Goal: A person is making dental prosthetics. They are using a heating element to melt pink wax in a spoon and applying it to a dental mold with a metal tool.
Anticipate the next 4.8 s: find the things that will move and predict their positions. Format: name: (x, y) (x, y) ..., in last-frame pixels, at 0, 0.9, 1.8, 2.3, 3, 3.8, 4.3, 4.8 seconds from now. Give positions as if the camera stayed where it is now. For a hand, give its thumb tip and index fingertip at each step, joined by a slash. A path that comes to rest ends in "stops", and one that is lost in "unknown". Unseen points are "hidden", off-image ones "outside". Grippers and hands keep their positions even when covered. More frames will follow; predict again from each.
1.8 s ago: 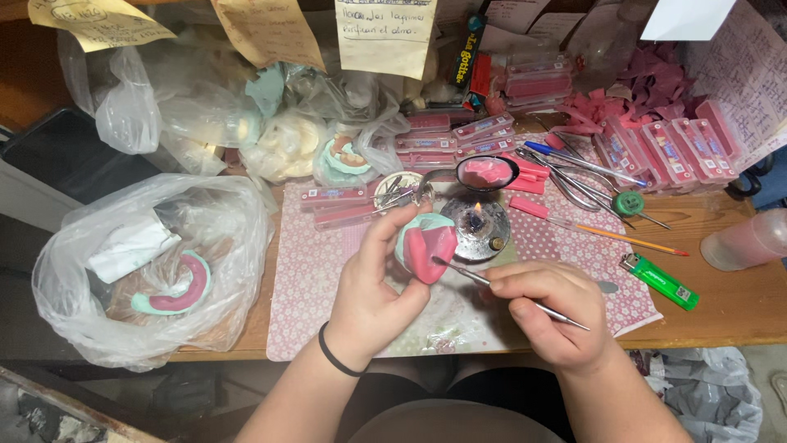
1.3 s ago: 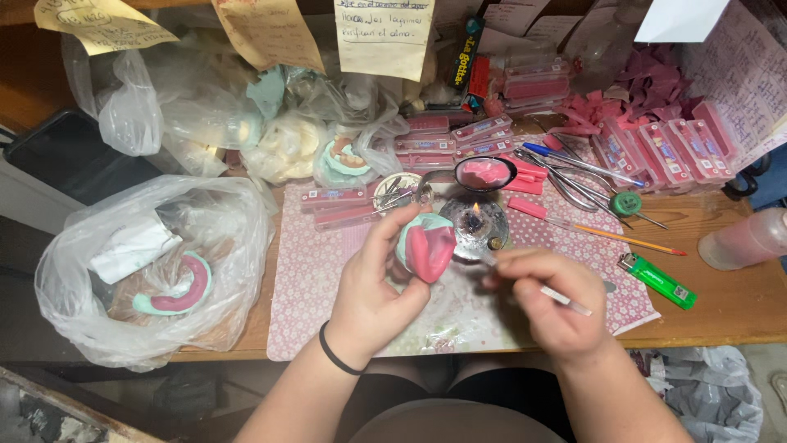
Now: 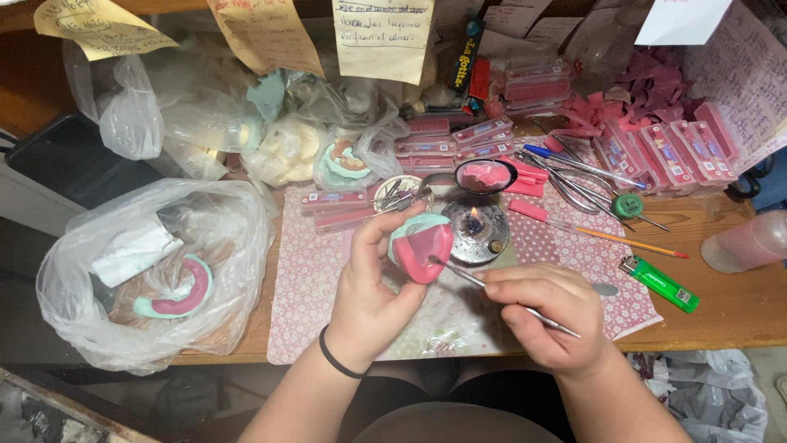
metal wax spatula: (505, 297) (501, 295) (543, 253) (541, 247) (543, 248) (508, 300) (487, 313) (485, 300)
left hand: (425, 275)/(404, 224) (425, 274)/(410, 217) (425, 281)/(401, 210) (429, 281)/(388, 212) (433, 275)/(395, 200) (434, 270)/(403, 218) (428, 272)/(400, 228) (422, 278)/(409, 222)
right hand: (508, 312)/(490, 295) (503, 310)/(487, 292) (558, 255)/(526, 242) (539, 244)/(527, 235) (539, 246)/(526, 238) (507, 313)/(483, 292) (486, 331)/(466, 304) (489, 316)/(470, 301)

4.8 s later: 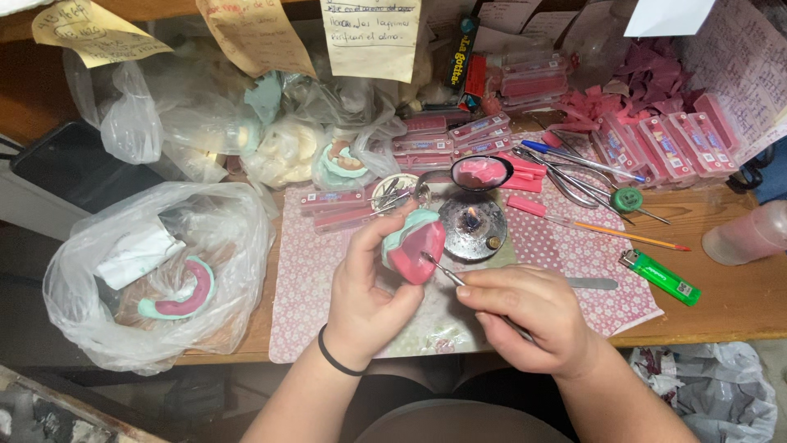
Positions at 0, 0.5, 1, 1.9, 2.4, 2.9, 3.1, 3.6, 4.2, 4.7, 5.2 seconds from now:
metal wax spatula: (478, 298) (487, 301) (487, 301) (485, 302) (528, 274) (549, 226) (555, 226) (530, 242) (532, 248) (531, 250) (519, 287)
left hand: (416, 277)/(401, 221) (416, 281)/(412, 220) (416, 283)/(409, 219) (426, 277)/(401, 234) (424, 284)/(410, 231) (420, 284)/(396, 222) (415, 282)/(395, 211) (428, 287)/(397, 216) (427, 283)/(399, 209) (408, 280)/(380, 216) (417, 287)/(417, 217)
right hand: (482, 313)/(463, 298) (490, 314)/(470, 300) (492, 315)/(472, 301) (488, 313)/(471, 300) (519, 284)/(504, 262) (533, 227)/(530, 211) (535, 230)/(533, 214) (523, 235)/(507, 227) (520, 251)/(515, 234) (520, 253)/(516, 237) (498, 295)/(497, 285)

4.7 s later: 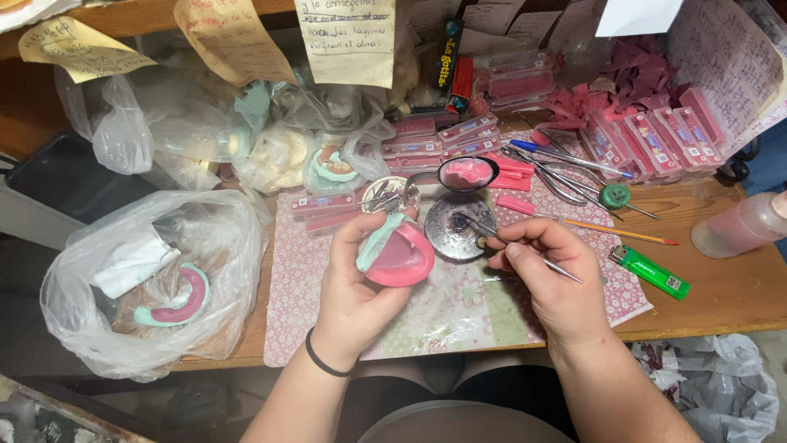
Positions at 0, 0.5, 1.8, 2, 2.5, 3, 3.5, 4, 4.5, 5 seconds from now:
mint dental cast with pink wax rim and palate: (395, 250) (413, 251) (411, 256) (408, 259) (397, 246) (401, 257) (404, 261) (402, 259) (398, 249) (396, 250)
metal wax spatula: (519, 247) (506, 285) (503, 293) (498, 301) (539, 199) (537, 227) (496, 269) (507, 265) (525, 228) (528, 229)
left hand: (398, 281)/(369, 218) (407, 287)/(404, 218) (414, 288)/(401, 222) (420, 286)/(397, 232) (409, 278)/(374, 196) (405, 286)/(390, 224) (410, 283)/(395, 232) (411, 282)/(395, 228) (421, 281)/(390, 211) (414, 277)/(384, 213)
right hand: (508, 251)/(504, 236) (486, 293)/(484, 283) (492, 300)/(488, 296) (486, 306)/(483, 301) (528, 198)/(525, 185) (549, 226)/(528, 215) (496, 279)/(485, 269) (508, 272)/(491, 266) (521, 225)/(511, 218) (524, 229)/(514, 220)

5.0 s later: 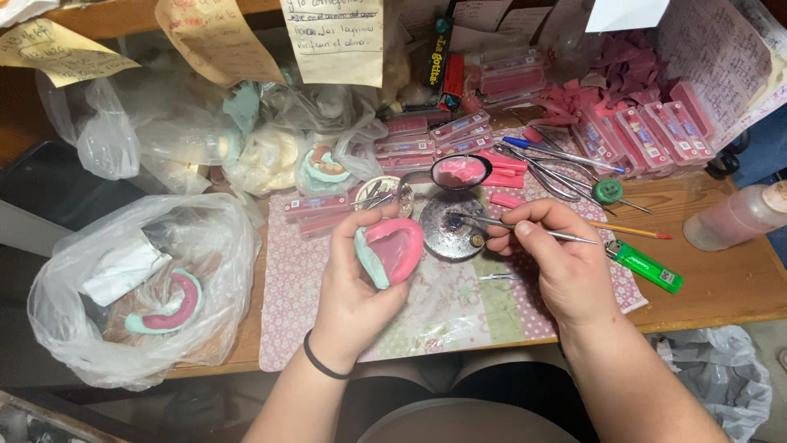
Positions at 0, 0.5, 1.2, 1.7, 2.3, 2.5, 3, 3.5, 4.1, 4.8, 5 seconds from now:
mint dental cast with pink wax rim and palate: (389, 252) (391, 255) (411, 274) (410, 277) (405, 274) (405, 274) (403, 273) (415, 276) (404, 270) (397, 248) (398, 249)
metal wax spatula: (521, 228) (526, 232) (506, 261) (505, 269) (501, 283) (500, 285) (494, 289) (508, 266) (493, 292) (530, 200) (532, 223)
left hand: (408, 279)/(376, 216) (402, 284)/(380, 215) (412, 303)/(412, 239) (411, 300)/(409, 242) (407, 298)/(404, 242) (407, 297)/(404, 243) (407, 294)/(401, 239) (413, 305)/(415, 237) (412, 290)/(401, 240) (411, 281)/(385, 219) (403, 281)/(387, 221)
right hand: (517, 228)/(507, 220) (517, 233)/(505, 225) (508, 271)/(490, 265) (508, 274)/(489, 270) (497, 289)/(480, 285) (497, 291)/(481, 288) (491, 298)/(475, 294) (505, 280)/(491, 272) (486, 300)/(474, 292) (535, 195)/(518, 187) (539, 218)/(519, 207)

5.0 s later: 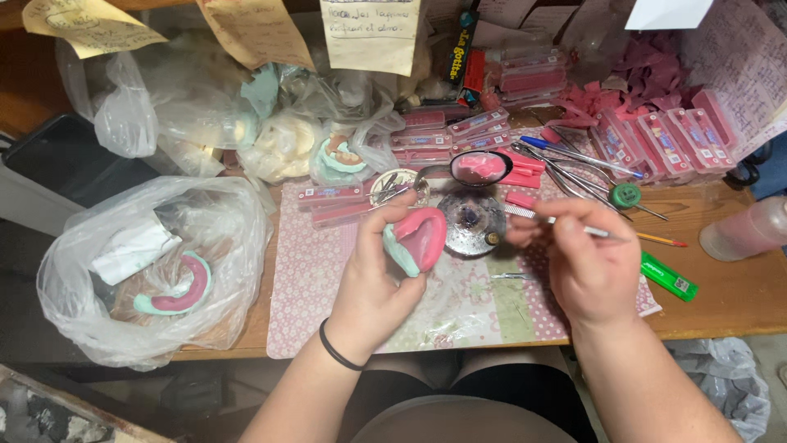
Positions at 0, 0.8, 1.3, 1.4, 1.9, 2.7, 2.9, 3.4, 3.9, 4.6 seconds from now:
metal wax spatula: (553, 221) (549, 237) (544, 229) (544, 229) (545, 230) (523, 266) (511, 277) (517, 272) (513, 263) (545, 199)
right hand: (561, 217)/(540, 205) (550, 235)/(523, 226) (541, 227)/(526, 219) (541, 227)/(527, 220) (542, 229)/(527, 222) (517, 267)/(498, 257) (506, 283)/(488, 275) (511, 274)/(492, 269) (512, 271)/(493, 260) (547, 198)/(536, 190)

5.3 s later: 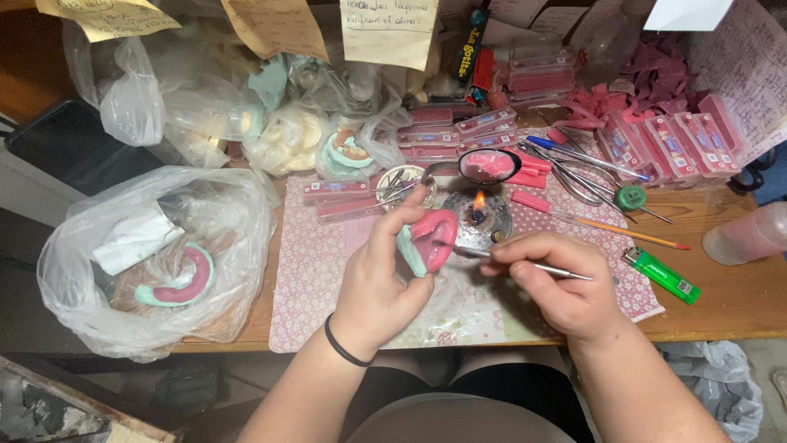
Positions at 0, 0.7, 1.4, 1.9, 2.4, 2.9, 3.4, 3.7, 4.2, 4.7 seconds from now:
mint dental cast with pink wax rim and palate: (427, 242) (425, 242) (425, 241) (425, 243) (427, 244) (429, 247) (419, 236) (425, 236) (431, 238) (443, 248)
metal wax spatula: (519, 262) (514, 265) (516, 267) (519, 255) (524, 265) (523, 256) (559, 217) (551, 219) stops
left hand: (423, 276)/(422, 215) (424, 276)/(420, 215) (424, 277)/(418, 209) (422, 280)/(420, 208) (423, 281)/(423, 209) (423, 285)/(425, 206) (440, 274)/(409, 188) (440, 276)/(410, 200) (446, 279)/(419, 200) (450, 290)/(437, 216)
right hand: (506, 271)/(495, 262) (509, 272)/(498, 263) (513, 275)/(501, 267) (512, 266)/(502, 257) (517, 274)/(505, 265) (524, 269)/(511, 262) (558, 210)/(541, 207) stops

